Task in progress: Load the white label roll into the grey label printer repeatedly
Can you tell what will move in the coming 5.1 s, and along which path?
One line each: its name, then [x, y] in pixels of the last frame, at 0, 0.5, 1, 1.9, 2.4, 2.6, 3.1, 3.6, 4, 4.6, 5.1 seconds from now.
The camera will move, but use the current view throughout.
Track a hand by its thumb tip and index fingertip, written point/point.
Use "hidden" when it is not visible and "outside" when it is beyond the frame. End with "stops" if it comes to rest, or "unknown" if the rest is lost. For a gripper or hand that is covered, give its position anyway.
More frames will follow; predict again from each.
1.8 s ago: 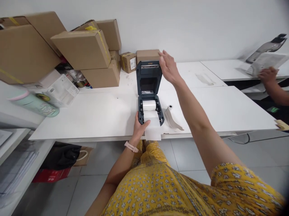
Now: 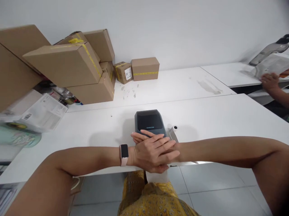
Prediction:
grey label printer: hidden [149, 126] [151, 139] [149, 134] [151, 136] [152, 136] [153, 138] [149, 122] [148, 116] [148, 113] [149, 116]
large white label roll: [151, 179] [151, 179] [151, 179] [151, 179] [151, 179] [151, 179] [151, 179] [151, 179] [151, 179] [149, 140] [178, 123]

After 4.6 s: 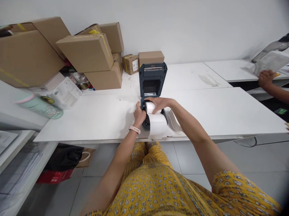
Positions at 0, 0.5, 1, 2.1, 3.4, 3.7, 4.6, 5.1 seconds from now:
large white label roll: [153, 108] [174, 94] [167, 100] hidden [167, 100] stops
small white label roll: [171, 114] [171, 114] [171, 114] [152, 106] [151, 112] stops
left hand: [144, 112]/[139, 101] [143, 112]/[139, 102] [143, 112]/[140, 102] [144, 111]/[142, 102] [146, 111]/[142, 102] [146, 111]/[142, 102] [154, 119]/[141, 108] [156, 126]/[140, 112]
right hand: [153, 113]/[144, 99] [172, 98]/[172, 86] [165, 103]/[167, 94] [153, 108]/[149, 103] [151, 121]/[148, 116] [151, 125]/[149, 119] [161, 114]/[156, 111] [165, 58]/[156, 65]

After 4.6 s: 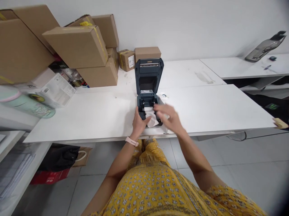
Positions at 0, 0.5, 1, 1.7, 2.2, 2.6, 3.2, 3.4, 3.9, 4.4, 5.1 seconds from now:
grey label printer: [149, 95] [149, 96] [149, 108] [149, 107] [150, 108] [150, 108] [149, 107] [150, 107] [151, 102] [147, 96] [147, 95]
left hand: [150, 116]/[138, 106] [152, 124]/[136, 110] unknown
right hand: [157, 112]/[152, 109] [161, 54]/[152, 62] [159, 120]/[153, 113] [161, 117]/[152, 114] [159, 115]/[152, 114] [159, 115]/[152, 114] [148, 115]/[148, 114] [153, 121]/[153, 112] [163, 94]/[168, 76] [152, 82]/[149, 75] [149, 109]/[143, 107]

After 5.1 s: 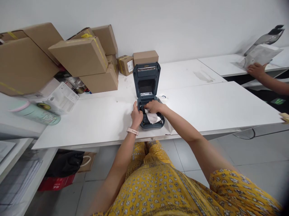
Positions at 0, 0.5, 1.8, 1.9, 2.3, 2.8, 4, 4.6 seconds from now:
large white label roll: [163, 99] [163, 99] hidden hidden [148, 106] stops
small white label roll: [148, 111] [182, 105] [170, 109] stops
left hand: [140, 112]/[136, 101] [140, 112]/[139, 102] [140, 112]/[138, 101] [140, 112]/[138, 101] [140, 111]/[136, 101] [139, 111]/[136, 102] [145, 112]/[138, 107] [150, 120]/[139, 112]
right hand: [149, 111]/[144, 109] [179, 108]/[180, 102] unknown

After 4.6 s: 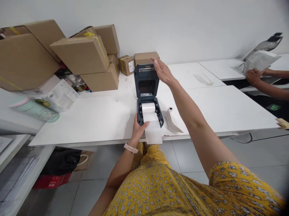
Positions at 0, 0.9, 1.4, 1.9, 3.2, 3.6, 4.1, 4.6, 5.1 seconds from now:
grey label printer: [148, 98] [150, 107] [149, 105] [149, 104] [149, 110] [149, 109] [151, 109] [149, 100] [148, 96]
left hand: [149, 121]/[139, 112] [151, 105]/[146, 95] unknown
right hand: [155, 60]/[150, 58] [147, 110]/[148, 113] unknown

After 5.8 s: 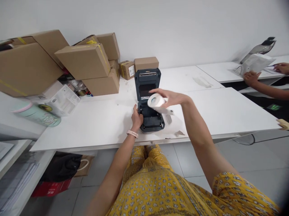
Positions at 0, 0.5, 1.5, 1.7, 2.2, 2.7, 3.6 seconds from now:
large white label roll: [157, 102] [165, 100] [163, 104] stops
small white label roll: [171, 113] [171, 113] [178, 107] [161, 101] [151, 115] [148, 115] [148, 115]
right hand: [158, 109]/[149, 93] [164, 103]/[162, 91] [180, 103]/[174, 101] [161, 106]/[155, 97] [148, 116]/[144, 112] [148, 119]/[144, 118] [148, 126]/[144, 119]

